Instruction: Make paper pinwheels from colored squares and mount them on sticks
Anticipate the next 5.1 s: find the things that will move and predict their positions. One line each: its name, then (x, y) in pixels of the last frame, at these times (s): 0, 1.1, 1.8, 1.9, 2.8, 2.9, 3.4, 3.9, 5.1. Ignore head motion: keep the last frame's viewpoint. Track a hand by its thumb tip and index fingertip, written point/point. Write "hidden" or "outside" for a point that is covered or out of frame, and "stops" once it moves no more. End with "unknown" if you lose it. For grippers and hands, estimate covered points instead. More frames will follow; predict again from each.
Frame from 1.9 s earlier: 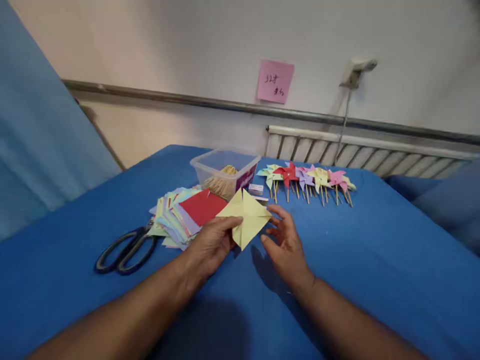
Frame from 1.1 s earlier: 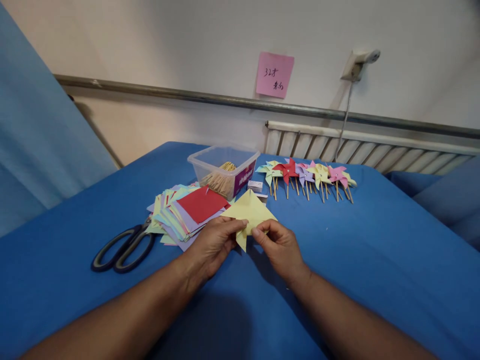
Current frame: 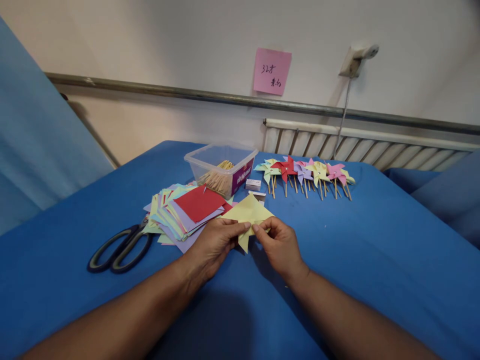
yellow paper pinwheel: (250, 220) (250, 226) (249, 240) (250, 244) (258, 224) (257, 225) (254, 225) (241, 213) (250, 222)
left hand: (253, 225)/(249, 231) (253, 233)/(256, 231) (247, 244)/(248, 241) (247, 248)/(248, 244) (258, 224)/(264, 222) (258, 225)/(264, 222) (256, 226)/(258, 220) (242, 215)/(245, 209) (252, 225)/(250, 223)
right hand: (254, 227)/(258, 234) (263, 219)/(266, 211) (256, 231)/(253, 223) (251, 239)/(251, 231) (260, 216)/(253, 215) (257, 217)/(252, 214) (258, 219)/(252, 215) (257, 228)/(258, 213) (254, 226)/(261, 234)

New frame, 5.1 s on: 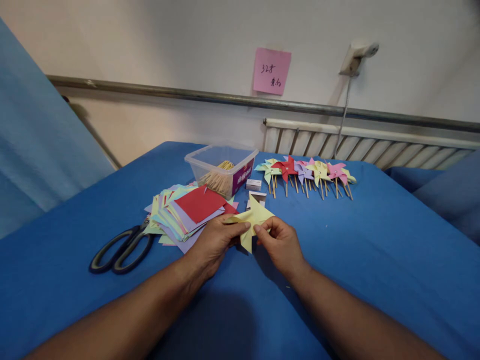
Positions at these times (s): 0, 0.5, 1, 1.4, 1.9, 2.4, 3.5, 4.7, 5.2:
yellow paper pinwheel: (251, 222) (252, 222) (251, 226) (251, 242) (250, 250) (257, 227) (243, 218) (248, 220) (250, 222)
left hand: (252, 225)/(251, 223) (253, 226)/(251, 224) (252, 229)/(254, 221) (249, 244)/(255, 239) (249, 250)/(253, 248) (259, 226)/(260, 221) (243, 216)/(246, 210) (249, 222)/(251, 217) (253, 225)/(255, 216)
right hand: (255, 227)/(262, 235) (254, 226)/(260, 234) (263, 220)/(268, 210) (254, 234)/(254, 230) (247, 248)/(257, 242) (258, 221)/(263, 223) (251, 242)/(247, 227) (253, 228)/(254, 235) (256, 227)/(259, 234)

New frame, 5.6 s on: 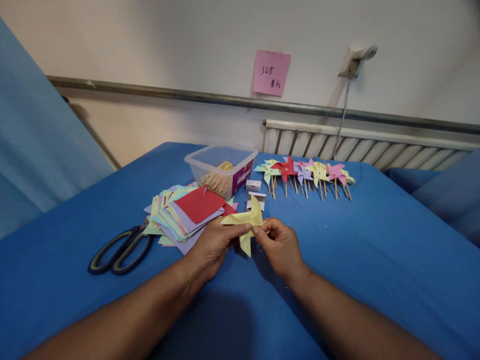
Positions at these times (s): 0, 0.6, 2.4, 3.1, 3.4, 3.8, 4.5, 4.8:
yellow paper pinwheel: (251, 223) (251, 224) (250, 225) (250, 229) (252, 225) (251, 227) (232, 210) (230, 211)
left hand: (253, 226)/(255, 217) (254, 227)/(255, 218) (253, 226)/(254, 219) (251, 230)/(252, 226) (254, 229)/(256, 222) (256, 230)/(257, 222) (234, 211)/(233, 215) (232, 211)/(230, 217)
right hand: (254, 228)/(260, 236) (254, 228)/(260, 237) (257, 226)/(263, 221) (256, 228)/(261, 221) (258, 224)/(264, 218) (255, 227)/(261, 220) (259, 209)/(254, 204) (257, 210)/(254, 205)

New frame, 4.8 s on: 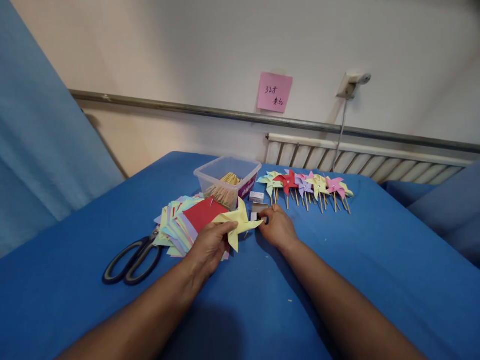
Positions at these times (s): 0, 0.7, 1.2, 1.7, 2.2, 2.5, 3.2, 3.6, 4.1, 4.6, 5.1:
right hand: (262, 221)/(259, 216) (260, 218)/(257, 219) (262, 216)/(259, 219) (259, 211)/(261, 216) (262, 207)/(265, 215) (259, 211)/(260, 216) (258, 215)/(259, 216) (258, 217)/(258, 216) (270, 236)/(268, 237) (277, 232)/(273, 233) (270, 235)/(270, 239)

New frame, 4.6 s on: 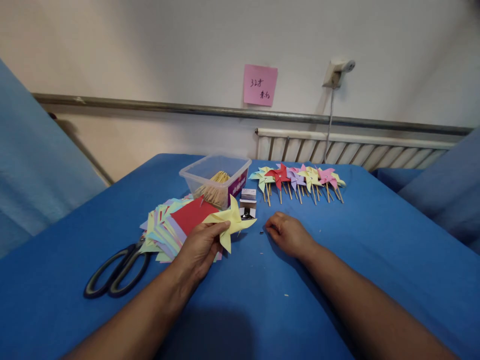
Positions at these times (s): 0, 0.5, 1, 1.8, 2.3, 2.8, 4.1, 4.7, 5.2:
yellow paper pinwheel: (231, 221) (234, 223) (234, 223) (234, 224) (239, 228) (242, 231) stops
small metal pin: (262, 232) (261, 231) (260, 230) (262, 233) (255, 227) (247, 236) stops
left hand: (234, 224)/(234, 225) (236, 224)/(237, 229) (235, 225)/(234, 230) (237, 226)/(236, 227) (241, 229)/(240, 225) (248, 234)/(245, 231) (248, 236)/(246, 231) (247, 235)/(244, 234) (247, 236)/(244, 235)
right hand: (270, 229)/(266, 231) (263, 232)/(264, 236) (264, 231)/(264, 235) (266, 234)/(266, 236) (258, 229)/(257, 229) (250, 238)/(248, 238) stops

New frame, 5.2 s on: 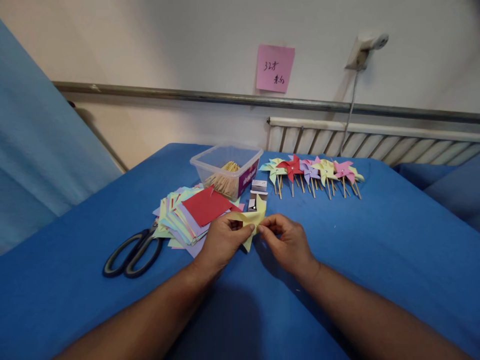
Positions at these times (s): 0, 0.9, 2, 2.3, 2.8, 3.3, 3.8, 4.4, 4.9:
right hand: (262, 228)/(261, 230) (261, 226)/(261, 229) (256, 227)/(259, 211) (257, 227)/(256, 222) stops

